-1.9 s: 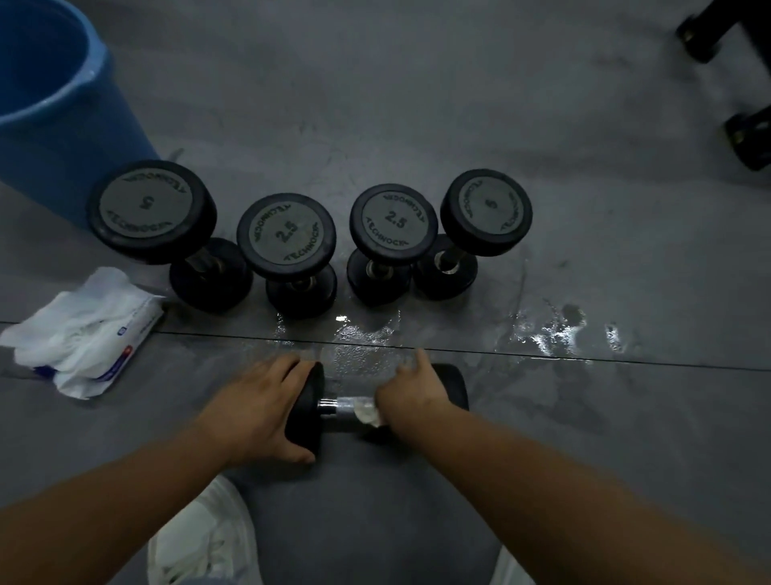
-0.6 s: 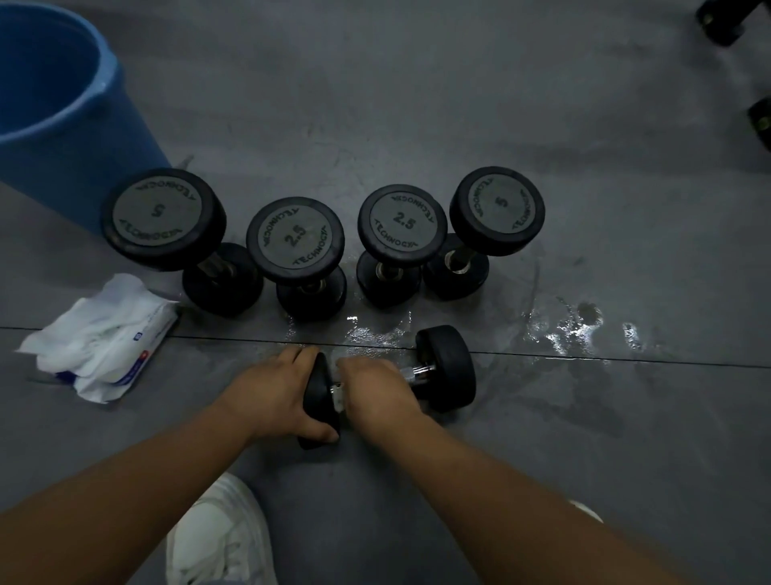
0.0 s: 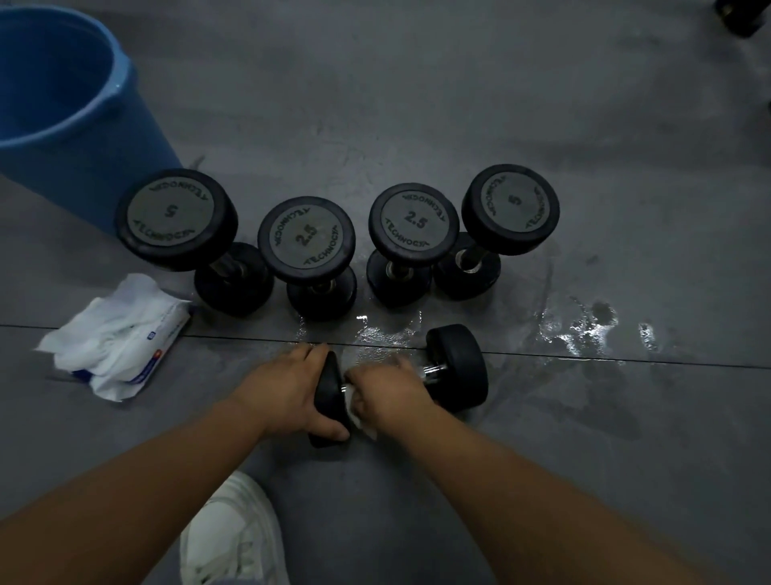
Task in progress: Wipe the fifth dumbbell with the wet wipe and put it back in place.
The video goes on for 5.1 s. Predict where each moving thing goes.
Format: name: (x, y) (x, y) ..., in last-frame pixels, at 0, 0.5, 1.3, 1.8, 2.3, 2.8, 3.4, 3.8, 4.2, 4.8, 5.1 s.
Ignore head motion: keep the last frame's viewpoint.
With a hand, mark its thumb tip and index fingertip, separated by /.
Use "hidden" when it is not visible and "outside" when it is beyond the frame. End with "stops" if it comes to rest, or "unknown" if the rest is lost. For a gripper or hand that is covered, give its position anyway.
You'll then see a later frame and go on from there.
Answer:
crumpled white wet wipe: (359, 413) (381, 404) (414, 392) (353, 384) (347, 381) (368, 388) (407, 372) (427, 350) (421, 354) (378, 419) (419, 393)
right hand: (360, 396)/(349, 386) (400, 361)/(398, 354) (409, 397)/(408, 384) (360, 400)/(355, 392) (353, 402)/(351, 406) (375, 393)/(372, 389) (414, 373)/(401, 349) (408, 370)/(409, 359) (400, 369)/(395, 354) (391, 413)/(391, 407) (417, 401)/(423, 390)

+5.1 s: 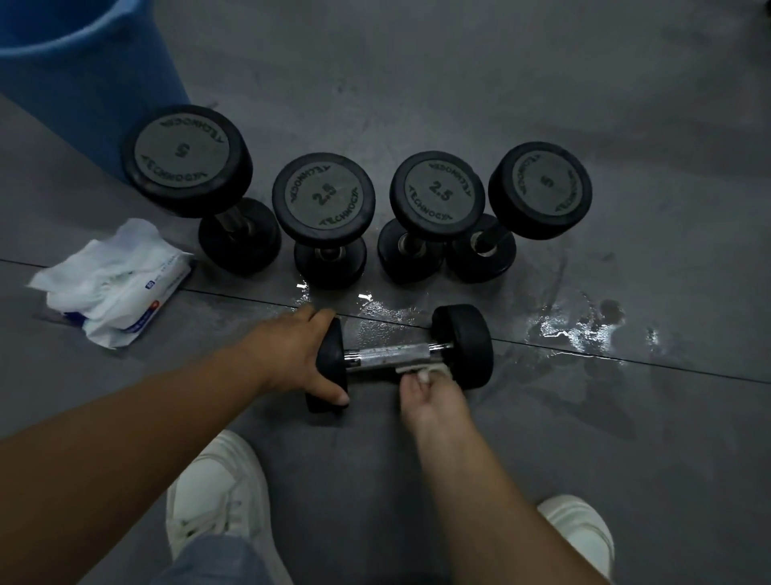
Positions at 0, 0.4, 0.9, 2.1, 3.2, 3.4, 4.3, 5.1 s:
black dumbbell with chrome handle: (398, 355) (398, 355) (400, 353) (397, 354) (401, 370) (401, 376) (406, 392) (407, 419)
crumpled white wet wipe: (423, 372) (423, 351) (355, 366) (400, 370) (372, 368) (390, 365) (406, 384) (387, 384)
left hand: (346, 408)/(335, 315) (347, 404)/(335, 314) (343, 403)/(331, 316) (344, 403)/(334, 314) (340, 426)/(340, 319) (324, 439)/(335, 329) (336, 446)/(339, 336) (343, 473)/(331, 377)
right hand: (419, 379)/(428, 368) (419, 361)/(412, 355) (357, 384)/(351, 378) (395, 382)/(392, 386) (396, 380)/(397, 381) (414, 367)/(408, 358) (404, 381)/(408, 390) (386, 393)/(383, 384)

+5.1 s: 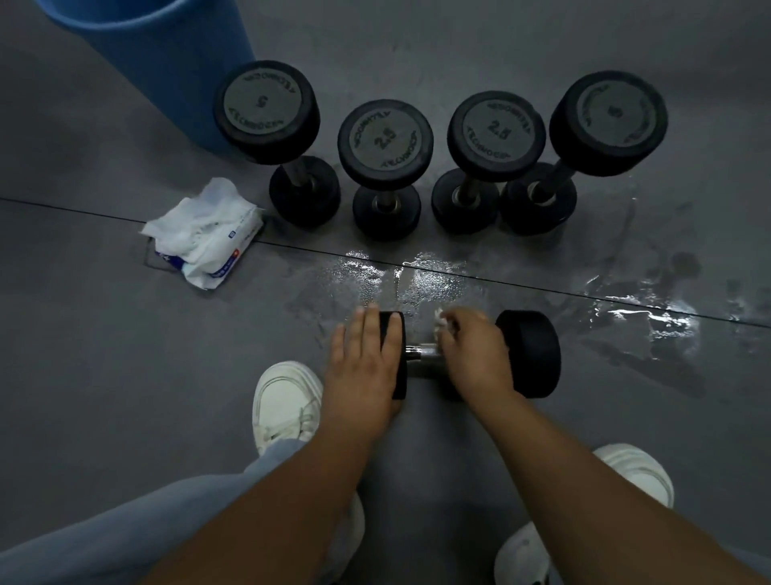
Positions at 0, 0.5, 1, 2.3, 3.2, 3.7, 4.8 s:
black dumbbell with chrome handle: (461, 352) (463, 349) (460, 316) (459, 320) (459, 321) (459, 321) (459, 340)
crumpled white wet wipe: (442, 322) (429, 326) (431, 317) (415, 326) (419, 316) (437, 296) hidden
left hand: (401, 399)/(390, 311) (407, 394)/(407, 299) (397, 375)/(397, 287) (414, 345)/(397, 285) (408, 372)/(415, 292) (403, 369)/(403, 279) (419, 382)/(419, 293)
right hand: (441, 330)/(438, 322) (424, 327)/(426, 331) (435, 316)/(434, 310) (423, 323)/(417, 317) (427, 305)/(421, 303) (442, 299)/(437, 300) (481, 326)/(469, 320)

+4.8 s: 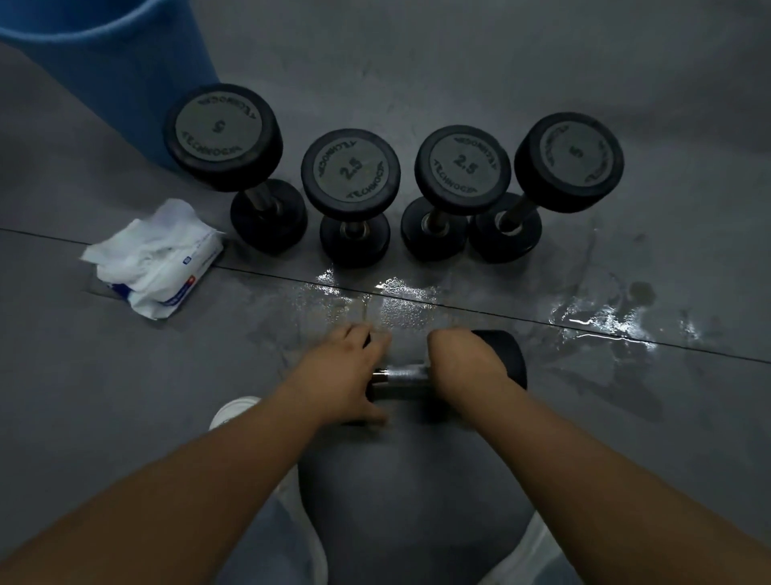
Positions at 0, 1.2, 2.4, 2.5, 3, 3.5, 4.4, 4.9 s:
black dumbbell with chrome handle: (428, 375) (439, 344) (436, 363) (437, 366) (436, 358) (437, 354) stops
crumpled white wet wipe: hidden hidden (453, 344) (453, 339) (454, 348) (448, 368) (396, 327) (398, 308)
left hand: (386, 422)/(386, 325) (372, 389)/(375, 289) (384, 412)/(382, 313) (383, 420)/(386, 317) (387, 402)/(389, 306) (388, 397)/(387, 300) (383, 393)/(388, 302) (386, 383)/(390, 297)
right hand: (450, 360)/(438, 353) (411, 360)/(400, 314) (435, 381)/(459, 344) (431, 382)/(463, 339) (456, 358)/(457, 359) (459, 375)/(471, 349) (413, 356)/(399, 349) (402, 302)/(416, 326)

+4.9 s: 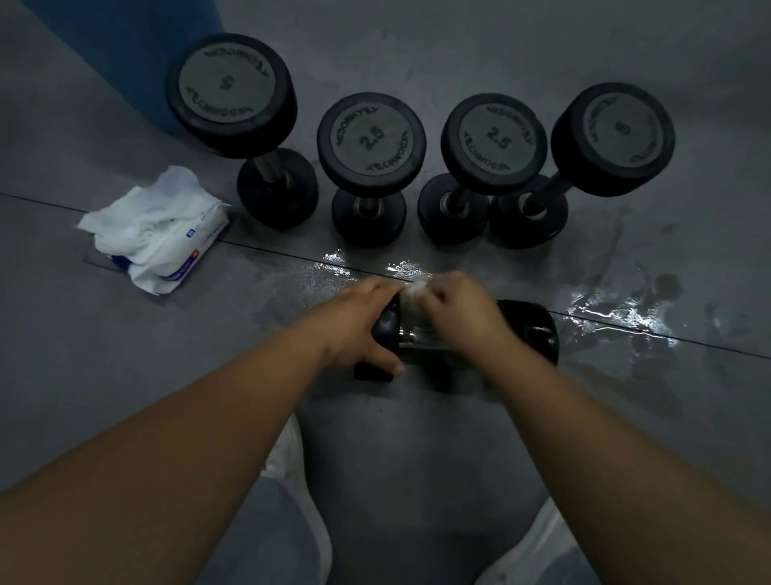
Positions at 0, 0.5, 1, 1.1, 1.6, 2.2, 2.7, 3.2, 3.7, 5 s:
black dumbbell with chrome handle: (455, 340) (453, 338) (453, 339) (453, 339) (453, 339) (455, 338) (454, 335) (455, 313) stops
crumpled white wet wipe: (414, 293) (424, 363) (463, 369) (449, 390) (413, 336) (432, 358) (438, 339) (444, 321) hidden (410, 278)
left hand: (400, 371)/(405, 280) (401, 374)/(402, 279) (402, 371)/(404, 278) (400, 372)/(404, 278) (398, 374)/(401, 279) (400, 371)/(403, 279) (400, 363)/(397, 270) (400, 351)/(397, 263) (401, 347)/(396, 257) (397, 349)/(397, 252)
right hand: (419, 287)/(433, 313) (435, 360)/(441, 351) (483, 333)/(478, 313) (460, 358)/(455, 347) (417, 333)/(418, 333) (442, 341)/(435, 331) (411, 350)/(412, 354) (458, 313)/(454, 304) (474, 311)/(465, 304) (408, 312)/(413, 316)

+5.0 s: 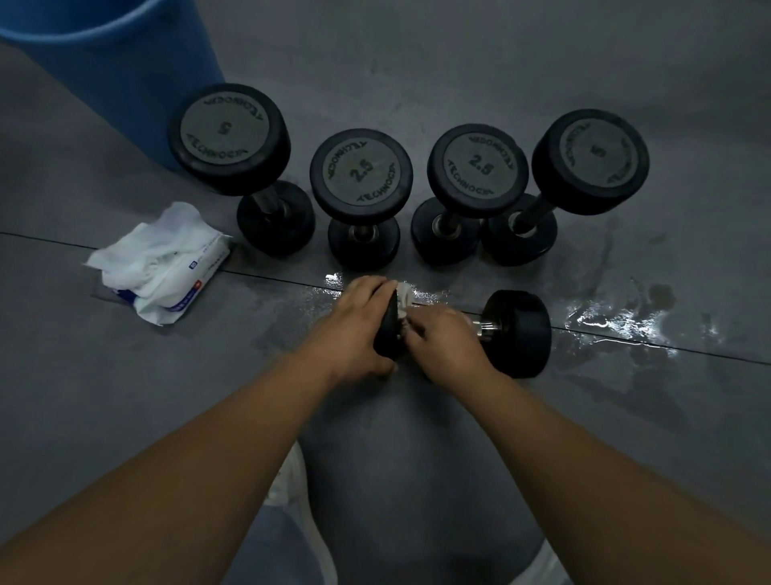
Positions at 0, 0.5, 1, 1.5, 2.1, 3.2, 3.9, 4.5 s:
crumpled white wet wipe: (405, 300) (405, 346) (475, 316) (461, 333) (441, 334) (435, 339) (404, 371) (418, 319)
right hand: (404, 333)/(410, 337) (410, 359)/(411, 356) (471, 349)/(482, 325) (449, 352)/(452, 347) (437, 343)/(422, 335) (433, 337)/(432, 332) (418, 380)/(414, 374) (438, 323)/(437, 314)

